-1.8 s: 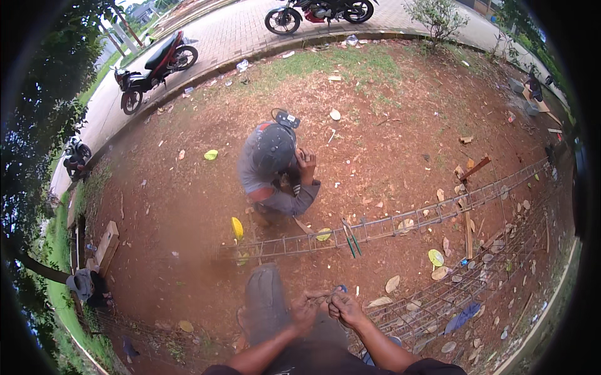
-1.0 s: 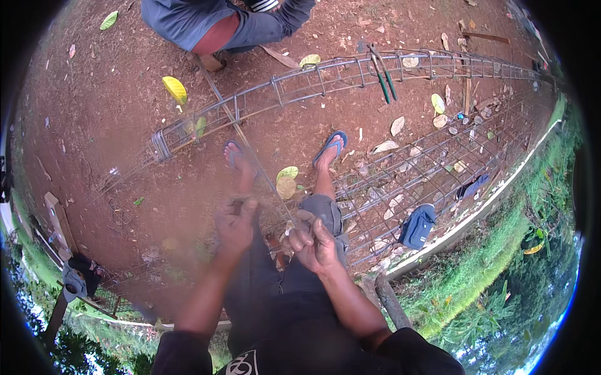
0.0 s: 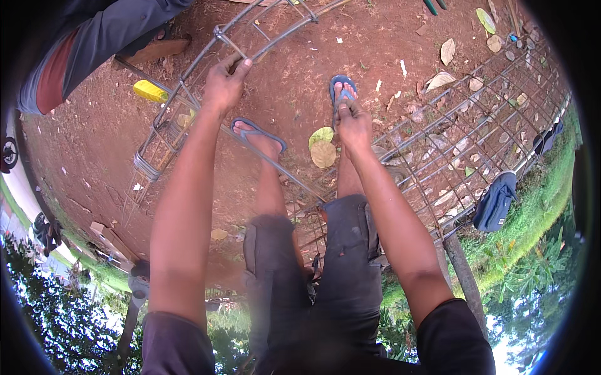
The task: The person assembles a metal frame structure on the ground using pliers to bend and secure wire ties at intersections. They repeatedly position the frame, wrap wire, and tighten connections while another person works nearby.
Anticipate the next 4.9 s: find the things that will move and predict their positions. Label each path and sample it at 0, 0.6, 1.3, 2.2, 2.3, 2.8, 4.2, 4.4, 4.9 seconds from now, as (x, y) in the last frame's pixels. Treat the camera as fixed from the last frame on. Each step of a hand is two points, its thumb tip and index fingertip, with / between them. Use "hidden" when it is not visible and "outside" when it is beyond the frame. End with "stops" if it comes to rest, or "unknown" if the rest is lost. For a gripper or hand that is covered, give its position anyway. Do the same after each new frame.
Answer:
short piece of tie wire: (346, 101) (281, 63) (255, 64) (247, 66) (250, 66) (251, 65) (257, 64) (257, 71) (238, 67)
left hand: (250, 60)/(242, 55) (251, 58)/(250, 59) (254, 57)/(225, 43) (250, 55)/(251, 54) (258, 56)/(257, 57) (247, 66)/(234, 56) (253, 93)/(247, 55) (256, 89)/(237, 53) (253, 92)/(242, 52)
right hand: (340, 105)/(336, 105) (293, 61)/(288, 60) (266, 61)/(263, 58) (263, 64)/(264, 58) (263, 63)/(263, 56) (260, 63)/(263, 58) (269, 70)/(270, 67) (275, 82)/(278, 80) (261, 50)/(270, 47)

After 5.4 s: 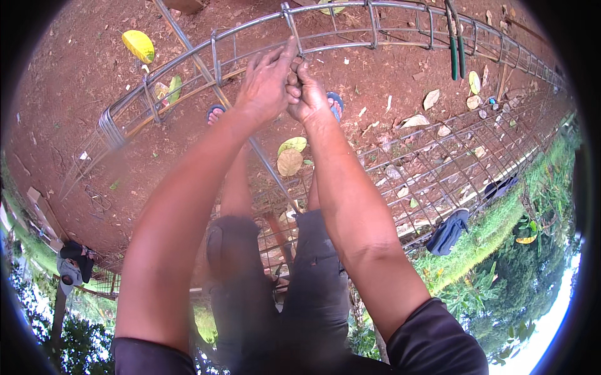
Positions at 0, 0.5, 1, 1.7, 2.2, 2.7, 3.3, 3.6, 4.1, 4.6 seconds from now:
green-handled pliers: (454, 37) (455, 35) (463, 53) (327, 95) (316, 108) (306, 154) (328, 101) (334, 98) (334, 101) (350, 83)
left hand: (282, 84)/(291, 37) (264, 76)/(262, 73) (297, 119)/(292, 117) (348, 62)/(354, 82) (332, 92)/(362, 81) (328, 126)/(347, 128) (326, 85)/(339, 97) (322, 83)/(338, 89) (310, 70)/(335, 66) (340, 49)/(351, 53)
right hand: (301, 62)/(289, 65) (435, 61)/(454, 52) (438, 84)/(443, 79) (390, 115)/(390, 107) (347, 163)/(358, 156) (356, 160)/(359, 139) (382, 88)/(383, 88) (378, 84)/(380, 82) (369, 94)/(368, 95) (404, 109)/(386, 69)

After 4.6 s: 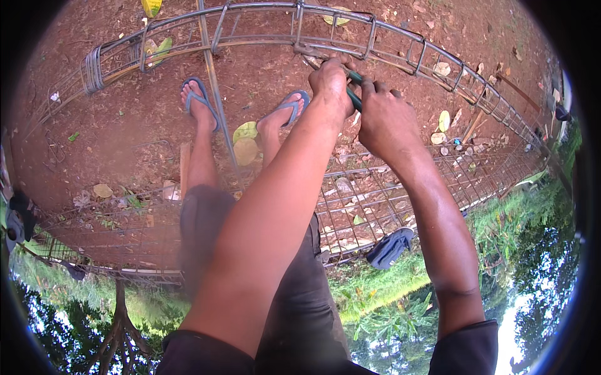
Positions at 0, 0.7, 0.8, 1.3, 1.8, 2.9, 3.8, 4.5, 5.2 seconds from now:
green-handled pliers: (338, 77) (333, 87) (335, 87) (348, 81) (301, 105) (297, 99) (301, 98) (297, 103) (312, 108)
left hand: (335, 51)/(343, 58) (324, 68)/(306, 70) (309, 64)/(280, 62) (304, 62)/(299, 53) (298, 75)/(303, 60) (297, 55)/(278, 43) (316, 43)/(309, 38) (343, 109)/(339, 105) (323, 85)/(309, 98)
right hand: (377, 116)/(370, 78) (357, 133)/(354, 115) (352, 134)/(351, 113) (375, 118)/(368, 94) (299, 140)/(284, 128) (296, 140)/(310, 126) (300, 133)/(325, 114) (286, 148)/(303, 130) (325, 155)/(325, 148)

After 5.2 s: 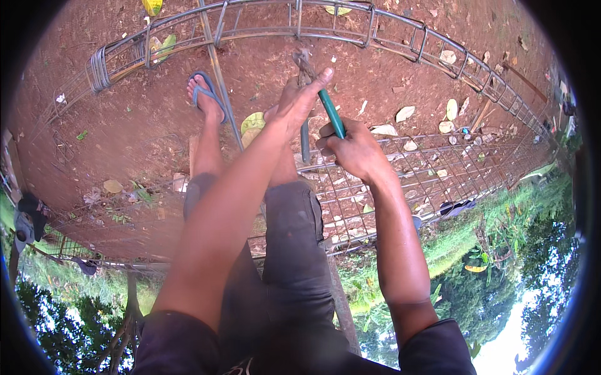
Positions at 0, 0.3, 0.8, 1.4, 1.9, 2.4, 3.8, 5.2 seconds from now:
green-handled pliers: (315, 97) (325, 75) (329, 59) (328, 86) (299, 95) (323, 96) (304, 90) (282, 121)
left hand: (324, 74)/(312, 87) (326, 54)/(306, 76) (335, 37)/(329, 58) (343, 65)/(333, 78) (316, 86)/(304, 85) (344, 75)/(336, 85) (255, 61)/(244, 62) (263, 83)/(252, 87)
right hand: (329, 142)/(328, 135) (377, 96)/(380, 95) (380, 68)/(387, 74) (351, 125)/(356, 130) (286, 128)/(282, 121) (335, 116)/(317, 123) (316, 115)/(292, 113) (283, 165)/(275, 152)

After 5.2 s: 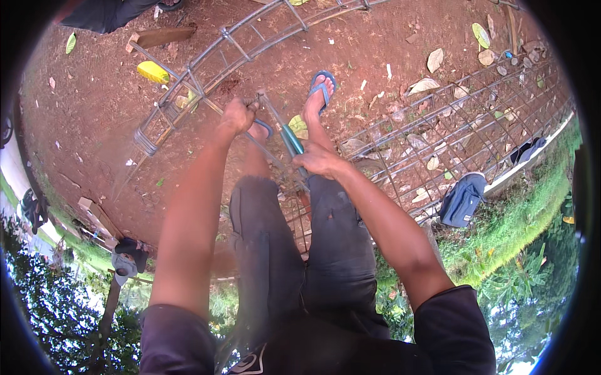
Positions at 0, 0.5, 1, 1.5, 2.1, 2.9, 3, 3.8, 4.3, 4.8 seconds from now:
green-handled pliers: (283, 128) (277, 273) (326, 253) (275, 252) (245, 250) (235, 261) (235, 256) (222, 269) (214, 277) (217, 275)
left hand: (259, 105)/(256, 110) (207, 257)/(211, 242) (104, 246)/(107, 237) (90, 234)/(97, 229) (128, 261)/(130, 245) (186, 306)/(183, 292) (179, 310)/(175, 296) (136, 297)/(136, 285) (141, 318)/(143, 308) (128, 262)/(132, 255)
right hand: (295, 164)/(291, 154) (321, 302)/(297, 267) (314, 275)/(327, 264) (302, 267)/(308, 265) (235, 258)/(242, 253) (229, 263)/(230, 263) (228, 261)/(230, 259) (206, 276)/(214, 275) (209, 280)/(215, 281) (210, 278)/(215, 280)

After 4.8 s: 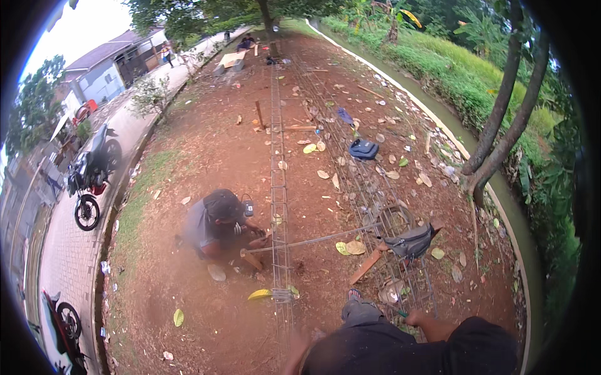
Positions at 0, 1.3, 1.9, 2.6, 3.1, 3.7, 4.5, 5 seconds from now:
green-handled pliers: (400, 312) (391, 223) (380, 219) hidden hidden hidden hidden hidden
left hand: (304, 329)/(305, 327) (327, 306)/(329, 306) (337, 302)/(335, 305) (334, 293)/(334, 290) (306, 309)/(304, 306) (302, 315)/(297, 311) (299, 317)/(298, 311) (255, 321)/(260, 319)
right hand: (401, 322)/(410, 322) (391, 227)/(397, 227) (378, 225)/(386, 219) (334, 289)/(330, 287) (309, 306)/(313, 302) (308, 305)/(310, 304) (312, 307)/(314, 315) (280, 325)/(276, 319)

